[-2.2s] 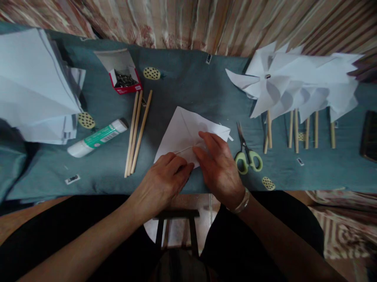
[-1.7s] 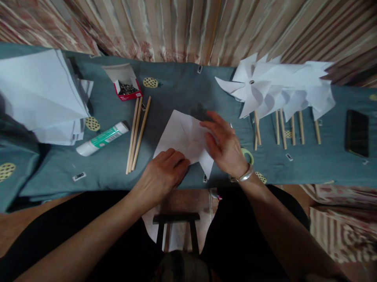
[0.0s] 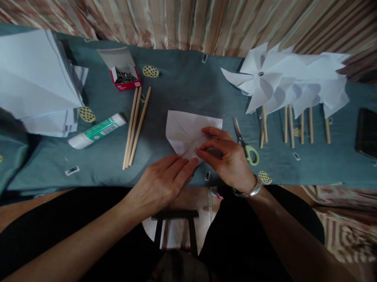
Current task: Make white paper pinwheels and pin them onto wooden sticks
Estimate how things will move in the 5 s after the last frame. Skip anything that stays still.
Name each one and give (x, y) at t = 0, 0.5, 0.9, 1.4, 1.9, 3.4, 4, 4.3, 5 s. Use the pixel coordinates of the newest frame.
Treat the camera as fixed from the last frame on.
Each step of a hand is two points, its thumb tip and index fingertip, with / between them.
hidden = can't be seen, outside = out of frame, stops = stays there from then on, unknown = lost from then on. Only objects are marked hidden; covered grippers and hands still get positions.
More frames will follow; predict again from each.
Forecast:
left hand: (190, 174)/(197, 165) (189, 177)/(196, 168) (189, 177)/(197, 168) (189, 175)/(194, 169) (184, 167)/(191, 161) (186, 172)/(188, 170) (187, 175)/(194, 166) stops
right hand: (200, 151)/(199, 152) (199, 149)/(199, 149) (201, 150)/(193, 148) (198, 156)/(183, 149) (212, 123)/(206, 111) (215, 164)/(209, 161) (197, 147)/(193, 149) stops

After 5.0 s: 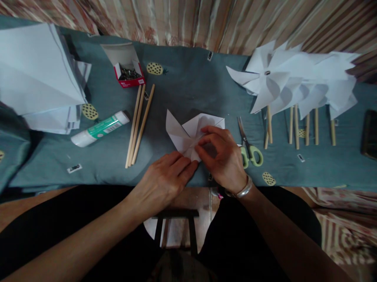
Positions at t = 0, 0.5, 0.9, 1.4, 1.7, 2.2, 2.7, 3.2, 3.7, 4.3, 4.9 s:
left hand: (190, 172)/(196, 166) (190, 173)/(195, 165) (192, 173)/(196, 165) (192, 172)/(196, 166) (192, 173)/(196, 166) (191, 173)/(195, 165) (192, 173)/(195, 166) (192, 170)/(194, 165) (176, 146)/(183, 144) (199, 168)/(199, 165) (193, 166)/(204, 151)
right hand: (201, 145)/(197, 147) (200, 145)/(195, 148) (198, 148)/(194, 148) (200, 149)/(194, 149) (199, 149)/(193, 150) (199, 150)/(192, 149) (201, 150)/(189, 145) (207, 150)/(192, 142) (226, 131)/(220, 122) (235, 149)/(219, 143) (208, 147)/(204, 146)

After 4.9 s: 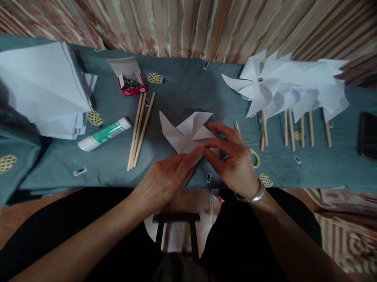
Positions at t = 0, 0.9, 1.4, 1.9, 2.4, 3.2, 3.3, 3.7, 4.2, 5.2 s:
white paper pinwheel: (191, 139) (190, 140) (190, 139) (189, 140) (188, 140) (189, 139) (190, 140) (188, 143) (184, 148) (135, 108)
left hand: (191, 169)/(201, 154) (189, 169)/(193, 162) (188, 171)/(193, 163) (189, 171)/(193, 164) (180, 166)/(183, 157) (171, 148)/(166, 133) (172, 147)/(168, 133) (179, 141)/(182, 135) (195, 151)/(188, 142) (139, 113)/(135, 106)
right hand: (205, 150)/(201, 149) (198, 145)/(194, 147) (197, 145)/(194, 147) (196, 146)/(189, 145) (202, 153)/(187, 145) (198, 153)/(186, 145) (199, 153)/(187, 146) (200, 158)/(187, 149) (199, 169)/(186, 150) (230, 139)/(223, 123)

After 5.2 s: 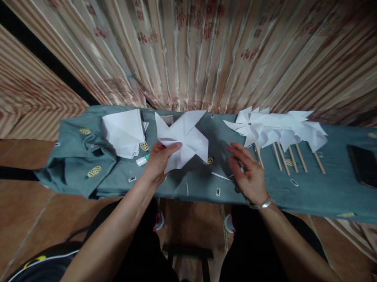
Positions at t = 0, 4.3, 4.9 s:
white paper pinwheel: (182, 143) (109, 115) (119, 115)
left hand: (186, 145)/(181, 142) (116, 117)/(109, 115) (125, 118)/(118, 119)
right hand: (231, 160)/(226, 150) (164, 125)/(160, 123) (176, 126)/(176, 128)

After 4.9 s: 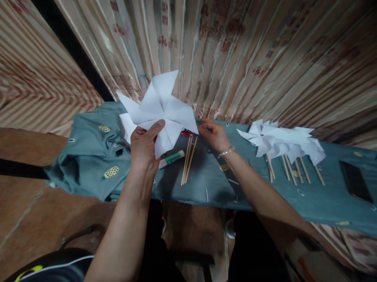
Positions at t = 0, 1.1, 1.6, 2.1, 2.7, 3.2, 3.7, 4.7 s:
white paper pinwheel: (163, 117) (222, 139) (221, 141) (240, 150) (241, 152) stops
small metal thumbtack: (199, 128) (226, 169) (232, 171) (245, 158) stops
left hand: (168, 120)/(161, 120) (227, 140)/(220, 136) (225, 143)/(218, 139) (245, 153)/(235, 145) (249, 155)/(239, 150) (246, 157)/(239, 151) (246, 158)/(238, 152) (249, 159)/(238, 147)
right hand: (197, 130)/(196, 133) (228, 171)/(224, 170) (235, 173)/(230, 174) (247, 161)/(244, 161) (247, 159)/(247, 160) stops

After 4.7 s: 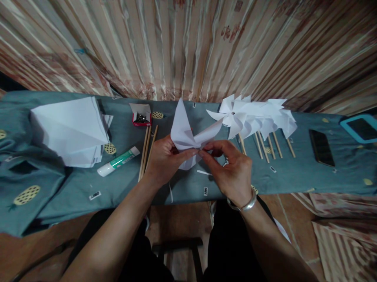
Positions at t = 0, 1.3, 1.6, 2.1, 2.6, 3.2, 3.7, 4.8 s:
white paper pinwheel: (197, 146) (198, 147) (197, 147) (197, 148) (197, 148) (197, 148) (196, 149) (206, 159)
small metal thumbtack: (200, 150) (199, 151) (198, 151) (198, 151) (199, 150) (199, 151) (197, 151) (208, 161)
left hand: (203, 151)/(194, 136) (201, 152)/(195, 145) (199, 152)/(194, 145) (199, 152)/(194, 146) (199, 152)/(196, 145) (198, 151)/(196, 146) (199, 151)/(195, 146) (154, 147)/(159, 137)
right hand: (202, 152)/(204, 151) (199, 153)/(218, 124) (198, 153)/(218, 124) (198, 153)/(215, 126) (198, 153)/(214, 126) (197, 152)/(212, 127) (197, 152)/(210, 128) (209, 161)/(216, 140)

